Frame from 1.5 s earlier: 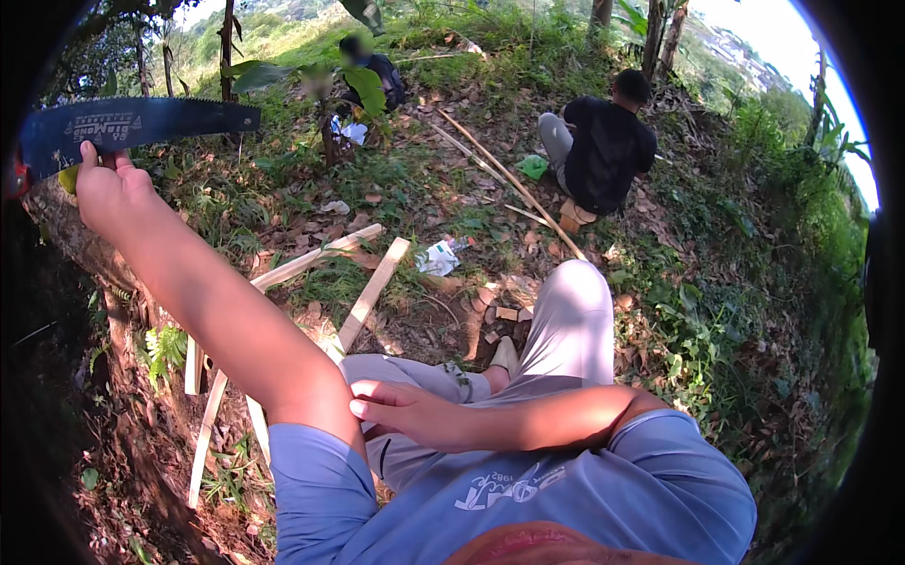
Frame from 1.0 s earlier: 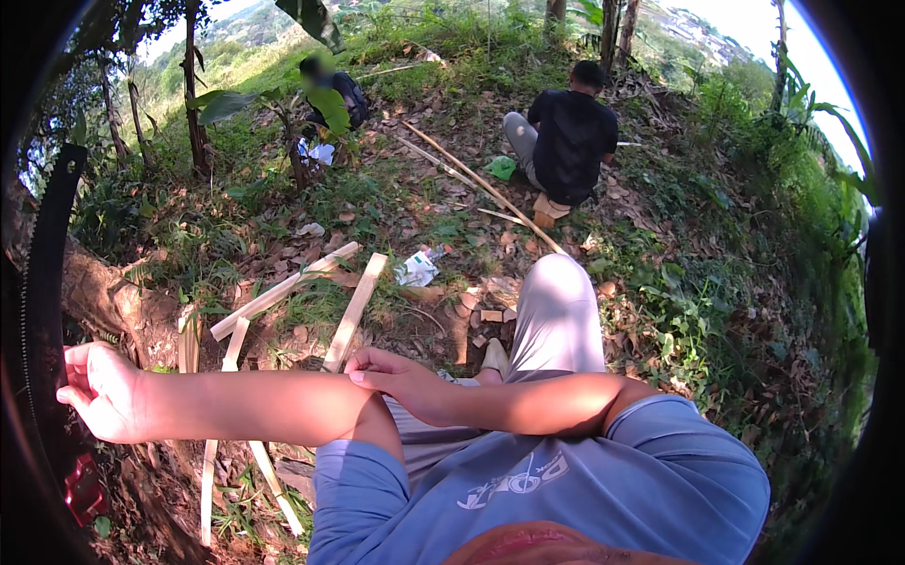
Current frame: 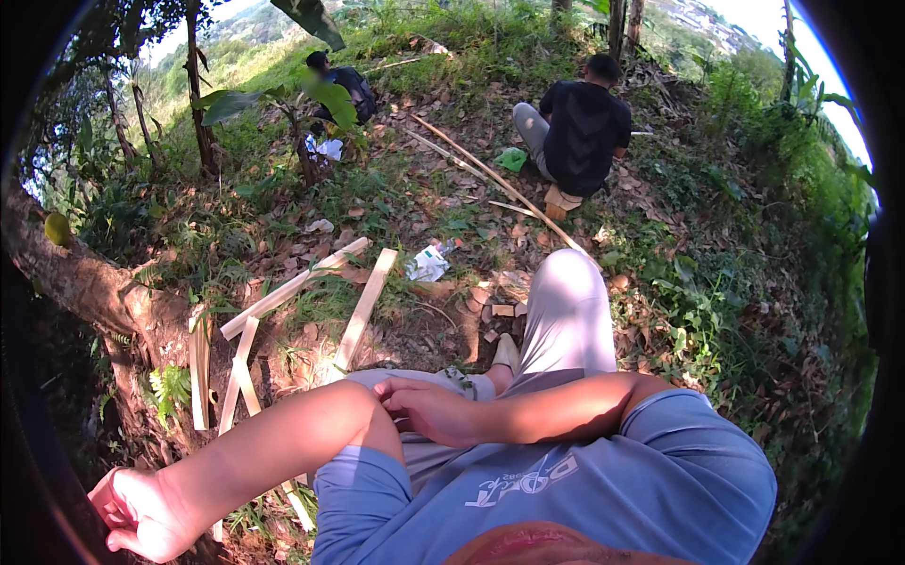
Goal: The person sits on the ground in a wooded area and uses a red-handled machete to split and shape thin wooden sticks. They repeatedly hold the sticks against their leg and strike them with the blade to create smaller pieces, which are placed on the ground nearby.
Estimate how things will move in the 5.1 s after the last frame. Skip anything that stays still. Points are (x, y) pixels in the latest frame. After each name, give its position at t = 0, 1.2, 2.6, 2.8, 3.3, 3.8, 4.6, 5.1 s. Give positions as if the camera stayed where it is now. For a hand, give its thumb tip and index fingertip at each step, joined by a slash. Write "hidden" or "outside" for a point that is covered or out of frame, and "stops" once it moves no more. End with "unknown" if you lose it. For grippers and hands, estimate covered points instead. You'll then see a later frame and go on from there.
red-handled hand saw: hidden (262, 323) (490, 191) (532, 210) (511, 230) (511, 235) (533, 223) (530, 229)
left hand: (106, 535)/(108, 533) (243, 406)/(242, 412) (394, 384)/(370, 374) (392, 379)/(372, 369) (461, 314)/(451, 330) (598, 261)/(617, 257) (610, 286)/(604, 244) (605, 338)/(596, 286)
right hand: (383, 401)/(371, 400) (380, 306)/(360, 225) (501, 168)/(496, 170) (533, 191)/(528, 192) (509, 212)/(511, 204) (503, 222)/(507, 212) (532, 199)/(533, 206) (526, 204)/(528, 210)

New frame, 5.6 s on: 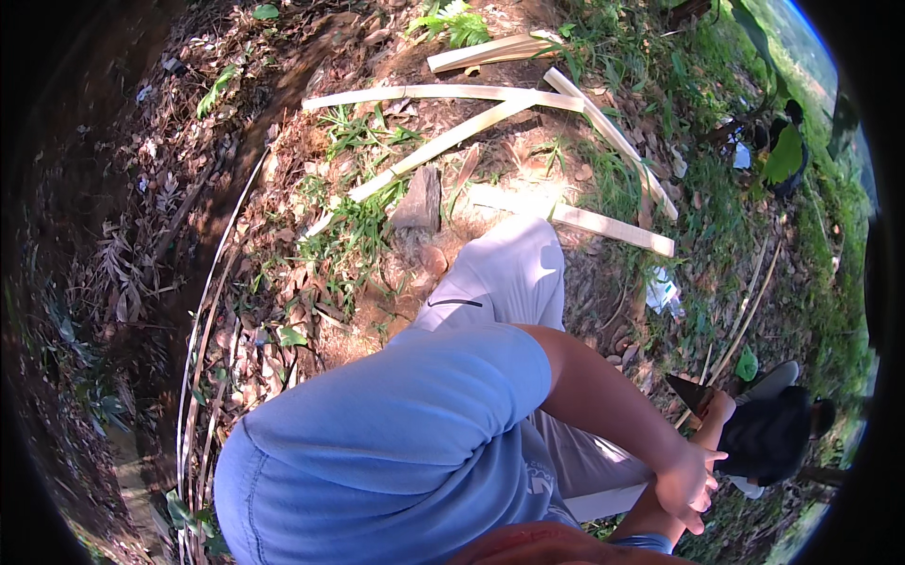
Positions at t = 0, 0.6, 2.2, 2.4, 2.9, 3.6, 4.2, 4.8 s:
left hand: (682, 525)/(699, 509) (645, 518)/(674, 506) (674, 513)/(680, 513) (663, 513)/(669, 515) (672, 535)/(679, 514) (687, 538)/(689, 515) (663, 523)/(674, 519) (634, 536)/(661, 511)
right hand: (719, 391)/(713, 395) (719, 396)/(714, 400) (709, 426)/(705, 431) (705, 432)/(701, 436) (701, 432)/(698, 436) (700, 426)/(698, 429) (739, 399)/(738, 401) (692, 437)/(692, 438)

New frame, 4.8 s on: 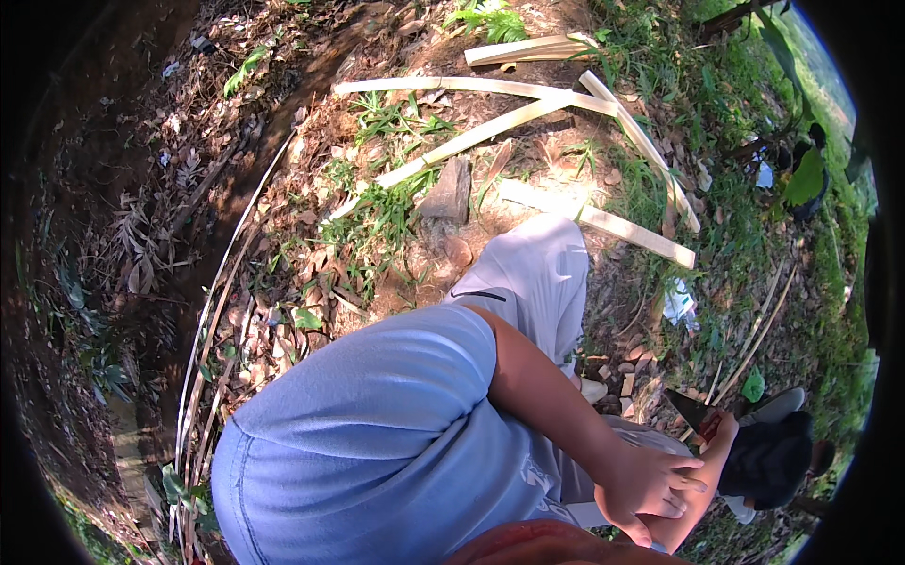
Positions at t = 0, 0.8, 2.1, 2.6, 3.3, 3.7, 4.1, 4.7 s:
left hand: (640, 542)/(666, 519) (678, 542)/(693, 504) (666, 517)/(668, 509) (674, 529)/(683, 501) (693, 515)/(696, 513) (680, 508)/(683, 511) (672, 518)/(678, 525) (742, 426)/(758, 419)
right hand: (698, 450)/(698, 451) (695, 456)/(695, 454) (713, 428)/(721, 413) (713, 426)/(706, 422) (724, 407)/(717, 408) (713, 420)/(717, 403) (710, 418)/(712, 403) (707, 389)/(701, 400)

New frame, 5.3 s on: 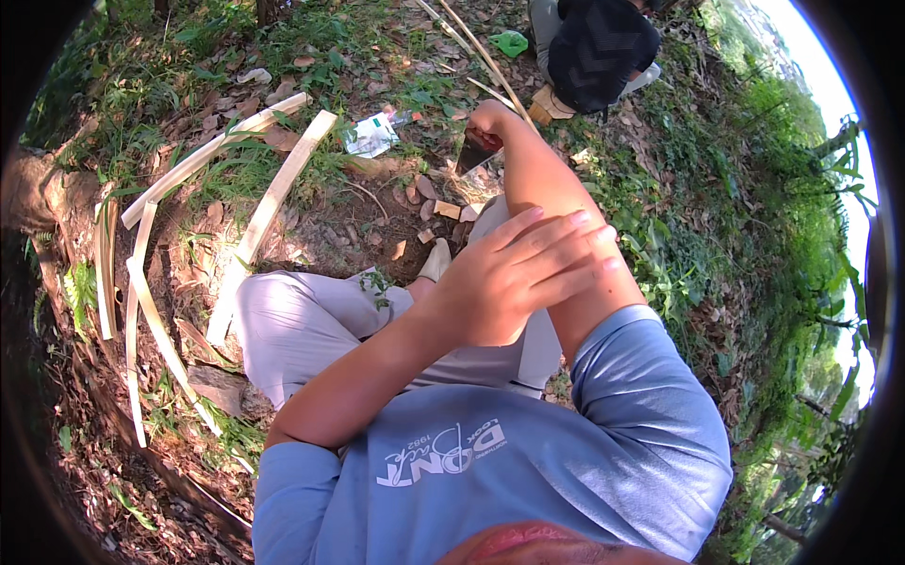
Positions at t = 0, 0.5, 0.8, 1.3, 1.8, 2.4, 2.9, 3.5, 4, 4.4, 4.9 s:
red-handled hand saw: (478, 147) (464, 148) (470, 155) (463, 152) (479, 137) (388, 170) (347, 234) (489, 104) (473, 125) (483, 131) (496, 144)
long pale wooden slat: (160, 339) (160, 339) (160, 339) (160, 339) (160, 339) (160, 339) (160, 339) (160, 339) (160, 339) (160, 339) (153, 434)
left hand: (497, 245)/(527, 181) (458, 207)/(486, 169) (534, 198)/(539, 132) (567, 297)/(592, 215) (339, 235)/(334, 230) (361, 203)/(322, 161) (292, 288)/(260, 252) (273, 296)/(246, 290) (264, 306)/(242, 299) (193, 356)/(177, 377) (194, 376)/(187, 381)
right hand: (456, 133)/(462, 139) (455, 137)/(457, 141) (467, 138)/(469, 137) (461, 134)/(461, 137) (474, 109)/(470, 111) (389, 133)/(372, 108) (423, 194)/(406, 156) (504, 80)/(502, 66) (496, 88)/(496, 81) (509, 93)/(508, 86) (514, 101)/(513, 94)

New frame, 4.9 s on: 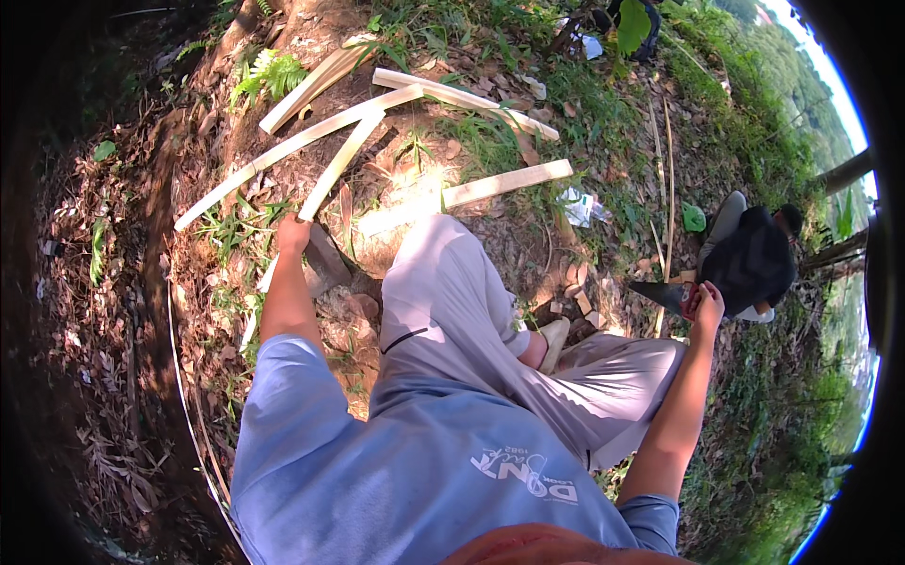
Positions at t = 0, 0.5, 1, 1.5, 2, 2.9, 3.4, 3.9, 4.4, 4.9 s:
red-handled hand saw: (669, 298) (666, 293) (657, 274) (663, 282) (663, 290) (653, 283) (649, 284) (648, 284) (649, 288) (653, 296)
long pale wooden slat: (301, 219) (261, 213) (197, 137) (301, 90) (353, 100) (348, 107) (377, 126) (398, 175) (392, 199) (382, 199)
long pale wooden slat: (294, 143) (294, 143) (294, 143) (294, 143) (346, 115) (344, 115) (365, 121) (388, 163) (388, 186) (384, 187)
left hand: (309, 220)/(297, 216) (261, 222)/(255, 216) (229, 152)/(214, 133) (282, 102)/(290, 82) (325, 108)/(333, 95) (333, 123)/(336, 102) (359, 140)/(357, 121) (407, 173)/(406, 153) (409, 187)/(406, 168) (394, 195)/(390, 178)
right hand: (702, 283)/(703, 277) (698, 277)/(699, 271) (687, 276)/(689, 274) (677, 273)/(682, 272) (676, 274)/(682, 274) (664, 268)/(671, 263) (664, 270)/(670, 265) (662, 262)/(667, 260) (661, 264)/(665, 262) (664, 268)/(668, 269)

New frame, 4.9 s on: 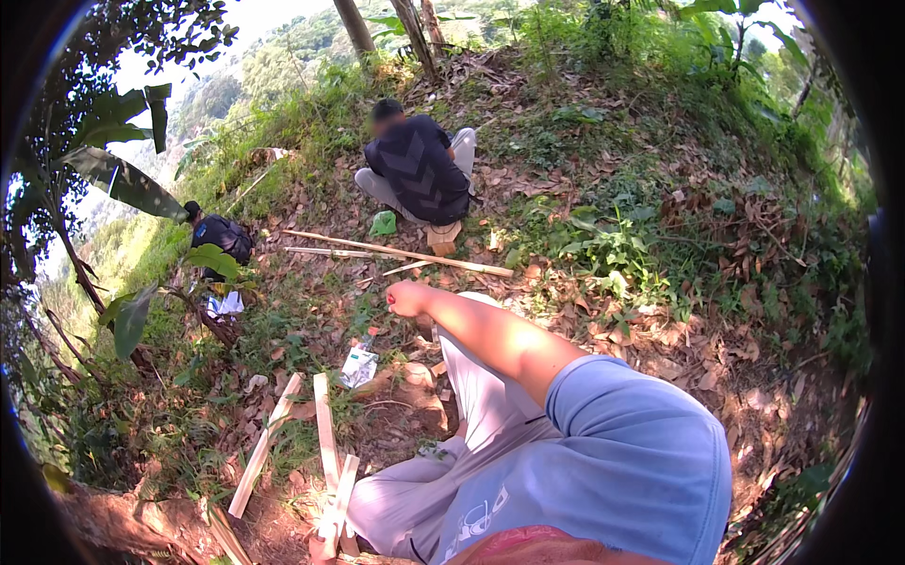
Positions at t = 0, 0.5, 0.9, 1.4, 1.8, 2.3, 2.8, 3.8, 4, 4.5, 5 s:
red-handled hand saw: (417, 321) (414, 326) (406, 336) (378, 400) (374, 412) (373, 411) (384, 400) (369, 425) (376, 416) (376, 412) (362, 434)
long pale wooden slat: (334, 537) (326, 548) (335, 528) (350, 525) (350, 527) (352, 522) (353, 529) (370, 539) (370, 538) (369, 549) (367, 544)
long pale wooden slat: (325, 533) (318, 541) (326, 540) (339, 534) (341, 531) (343, 519) (344, 526) (365, 531) stops
left hand: (332, 527)/(319, 527) (330, 527)/(319, 536) (350, 496)/(331, 510) (354, 470)/(348, 484) (337, 451)/(346, 463) (346, 418)/(356, 432) (377, 416)/(358, 424) (405, 444)/(381, 452) (403, 446)/(381, 452) (403, 475)/(352, 466) outside
right hand: (389, 312)/(391, 305) (387, 315)/(391, 312) (386, 321)/(386, 314) (388, 396)/(380, 382) (393, 416)/(378, 398) (399, 415)/(383, 399) (407, 394)/(395, 380) (385, 395)/(372, 381) (393, 403)/(379, 387) (397, 405)/(387, 389) (391, 411)/(383, 392)

